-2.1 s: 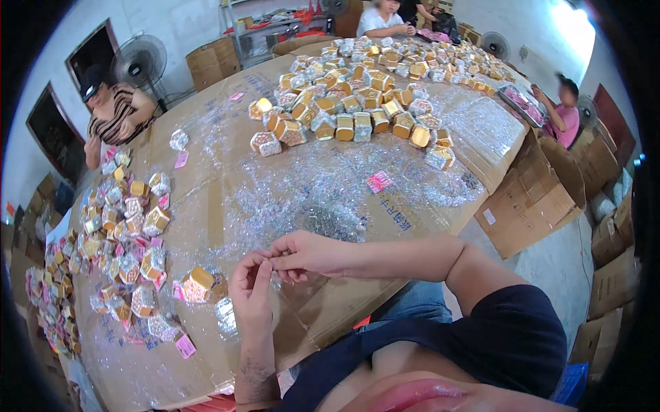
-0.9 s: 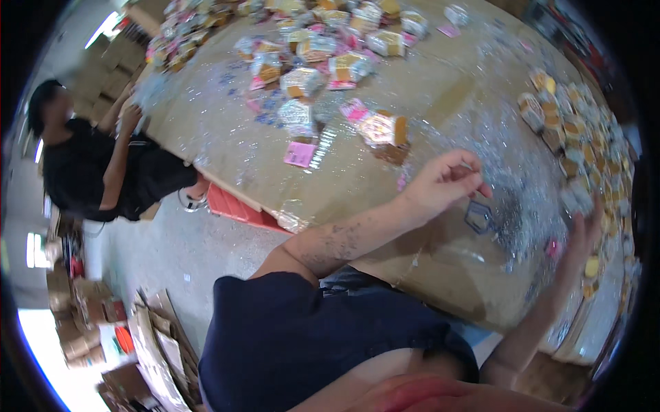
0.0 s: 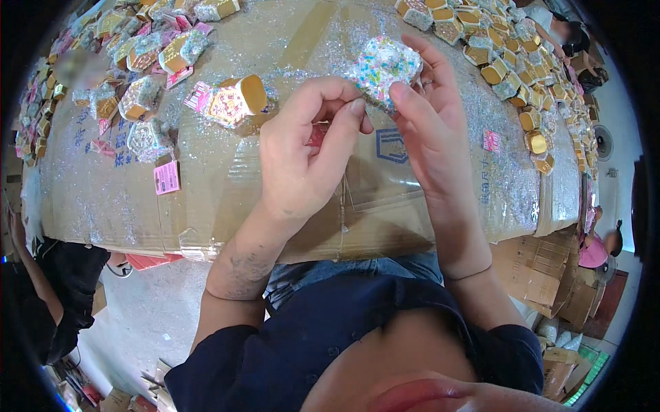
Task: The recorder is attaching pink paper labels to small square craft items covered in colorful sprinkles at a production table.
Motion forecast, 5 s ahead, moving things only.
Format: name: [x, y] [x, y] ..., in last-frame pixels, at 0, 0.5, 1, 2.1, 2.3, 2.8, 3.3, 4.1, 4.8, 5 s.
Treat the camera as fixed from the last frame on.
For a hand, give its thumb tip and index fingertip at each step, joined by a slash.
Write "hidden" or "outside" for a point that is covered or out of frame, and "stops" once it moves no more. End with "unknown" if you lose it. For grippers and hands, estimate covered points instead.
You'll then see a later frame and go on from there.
sprinkle-roofed gingerbread house ornament: [388, 68] [396, 72] [405, 76] [443, 121] [405, 129] hidden hidden hidden hidden hidden
pink paper label with string: [319, 134] [322, 147] [330, 152] [377, 168] hidden hidden hidden hidden hidden hidden
gingerbread house ornament with pink tag: [236, 101] [236, 101] [236, 101] [236, 101] [236, 101] [236, 101] [266, 121] hidden hidden hidden
white gingerbread house ornament with pink tag: [148, 141] [148, 141] [148, 141] [148, 141] [148, 141] [148, 141] [148, 141] [148, 141] [99, 140] [110, 127]
left hand: [353, 109]/[355, 98] [356, 115]/[356, 105] [358, 120]/[355, 108] [372, 144]/[379, 138] [349, 127]/[370, 127] [156, 29]/[165, 35] [274, 141]/[278, 114] [218, 129]/[218, 95] [151, 79]/[145, 58] [193, 56]/[192, 29]
right hand: [392, 86]/[405, 40] [393, 101]/[420, 44] [383, 117]/[429, 53] [413, 154]/[459, 98] [400, 180]/[453, 116] [439, 206]/[499, 148] [465, 209]/[493, 176] [468, 215]/[485, 189] [455, 219]/[465, 194] [450, 222]/[461, 199]

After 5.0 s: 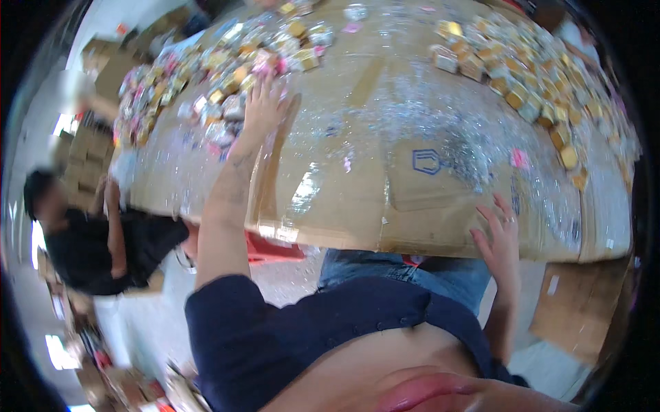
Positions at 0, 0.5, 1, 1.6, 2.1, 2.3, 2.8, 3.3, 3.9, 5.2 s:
pink paper label: [427, 9] [427, 9] [427, 9] [424, 13] [383, 34] [380, 31] [448, 74] [450, 93] [391, 118] [373, 125]
left hand: [280, 103]/[278, 83] [374, 268]/[407, 256] [371, 239]/[385, 214] [378, 232]/[378, 205] [378, 233]/[375, 203] [377, 225]/[374, 198] [371, 212]/[370, 187] [403, 165]/[397, 127] [393, 116]/[396, 107] [366, 96]/[372, 103]
right hand: [477, 230]/[483, 206] [448, 154]/[460, 154] [388, 27]/[395, 16] [416, 12]/[420, 13] [384, 38]/[382, 30] [380, 42]/[379, 34] [446, 80]/[436, 71] [444, 83]/[434, 73] [404, 108]/[390, 92] [449, 129]/[452, 127]

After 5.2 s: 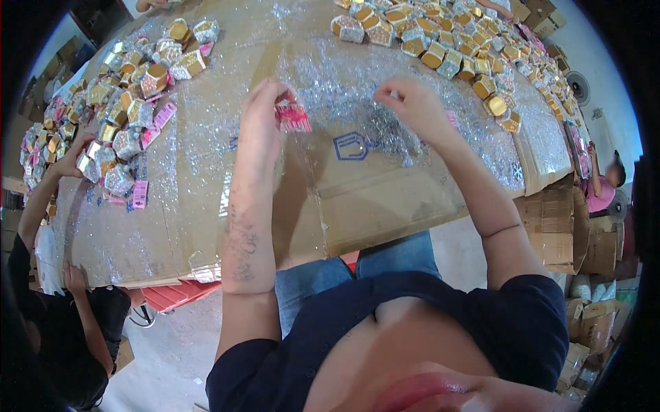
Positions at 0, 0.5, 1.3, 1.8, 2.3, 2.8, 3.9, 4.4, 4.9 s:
pink paper label: [293, 116] [325, 112] [346, 129] [322, 145] [317, 120] [301, 110] hidden hidden hidden
sprinkle-roofed gingerbread house ornament: [348, 29] [348, 29] [348, 29] [348, 29] [348, 29] hidden [315, 53] [320, 56] [324, 56]
left hand: [278, 82]/[286, 89] [314, 90]/[330, 78] [324, 95]/[332, 91] [332, 104]/[341, 109] [312, 82]/[322, 79] [286, 74]/[289, 75] [299, 84]/[295, 81] [302, 89]/[301, 82] [304, 89]/[304, 82]
right hand: [378, 102]/[379, 99] [370, 69]/[369, 68] [350, 101]/[347, 96] [350, 103]/[337, 81] [318, 85]/[329, 72] [314, 17]/[328, 5] [340, 30]/[309, 42] [350, 34]/[317, 43] [350, 36]/[320, 44]

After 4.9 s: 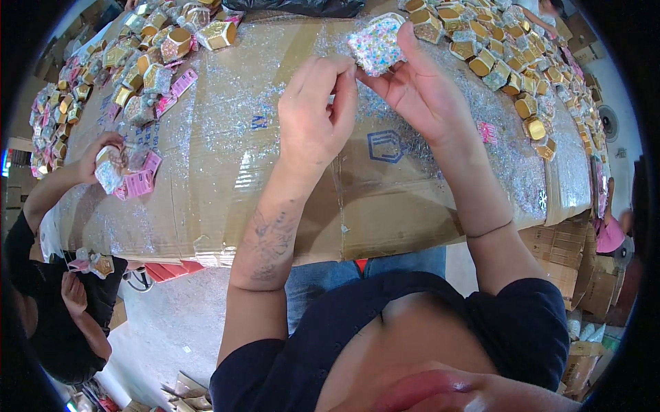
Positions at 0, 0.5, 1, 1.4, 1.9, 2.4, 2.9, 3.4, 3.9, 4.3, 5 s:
pink paper label: hidden hidden [360, 107] [341, 63] [226, 119] hidden hidden hidden hidden hidden hidden
sprinkle-roofed gingerbread house ornament: [377, 44] [395, 39] [390, 32] outside [203, 87] [137, 68] hidden hidden hidden hidden hidden
black plastic bag: [297, 6] [297, 6] [297, 6] [297, 6] [297, 6] [297, 6] outside [292, 7] [309, 1] [296, 1] [284, 15]
left hand: [348, 77]/[350, 69] [351, 85]/[356, 73] [368, 75]/[341, 70] [311, 44]/[294, 39] [297, 61]/[308, 62] [292, 69]/[312, 60] [291, 69]/[305, 68] [302, 66]/[287, 60] [278, 50]/[232, 29] [292, 51]/[244, 29] [298, 58]/[265, 39]
right hand: [409, 27]/[373, 29] [404, 39]/[411, 29] [383, 34]/[401, 15] outside [189, 81]/[212, 86] [129, 62]/[145, 41] outside [340, 65]/[329, 61] [291, 16]/[287, 5] outside [315, 14]/[305, 9]

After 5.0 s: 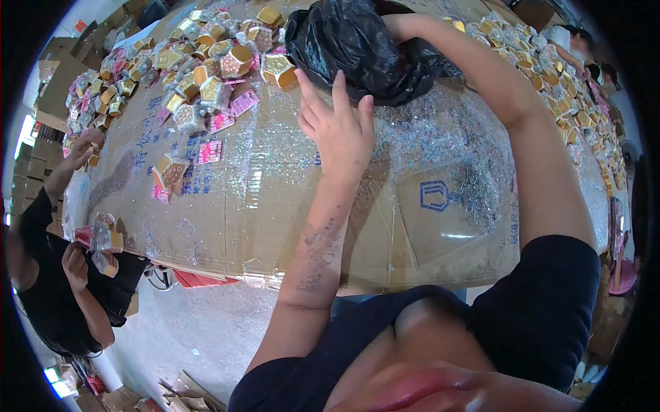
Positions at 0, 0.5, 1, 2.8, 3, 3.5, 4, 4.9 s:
black plastic bag: [356, 51] [363, 53] [456, 87] stops
bundle of pink paper labels: hidden hidden hidden [480, 95] [516, 136] [495, 155] [439, 174] [430, 160]
left hand: [369, 101]/[339, 76] [369, 102]/[345, 82] [363, 100]/[344, 86] [412, 186]/[390, 157] [417, 132]/[395, 111] [391, 120]/[374, 109] [377, 129]/[368, 123] [407, 143]/[390, 106]
right hand: [376, 48]/[365, 41] [394, 52]/[383, 32] [388, 57]/[385, 40] [490, 45]/[473, 38] [511, 65]/[490, 58] [478, 116]/[459, 118] [431, 151]/[418, 145] [434, 155]/[427, 139]

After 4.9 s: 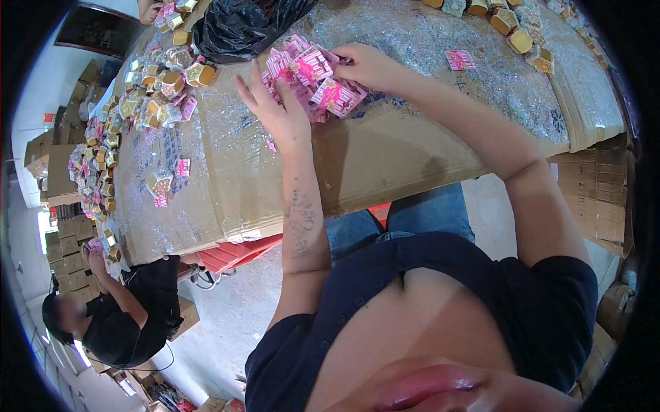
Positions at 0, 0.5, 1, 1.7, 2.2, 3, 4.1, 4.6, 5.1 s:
black plastic bag: [245, 27] [245, 27] [251, 12] [261, 11] [243, 33] stops
bundle of pink paper labels: [309, 80] [317, 87] [316, 94] [316, 94] [316, 94] [319, 104] [341, 95] stops
pink paper label: hidden hidden hidden hidden outside [337, 38] [354, 36] [318, 57] [328, 47]
left hand: [287, 78]/[256, 62] [335, 100]/[310, 69] [271, 72]/[259, 52] [253, 81]/[248, 65] [249, 76]/[248, 61] [311, 91]/[303, 70] [329, 39]/[326, 36] [295, 49]/[303, 36] [338, 55]/[327, 44]
right hand: [330, 73]/[325, 64] [356, 71]/[354, 72] outside [254, 8]/[255, 9] outside [353, 92]/[349, 66] [358, 35]/[356, 24] [382, 57]/[379, 50] [370, 46]/[371, 39]

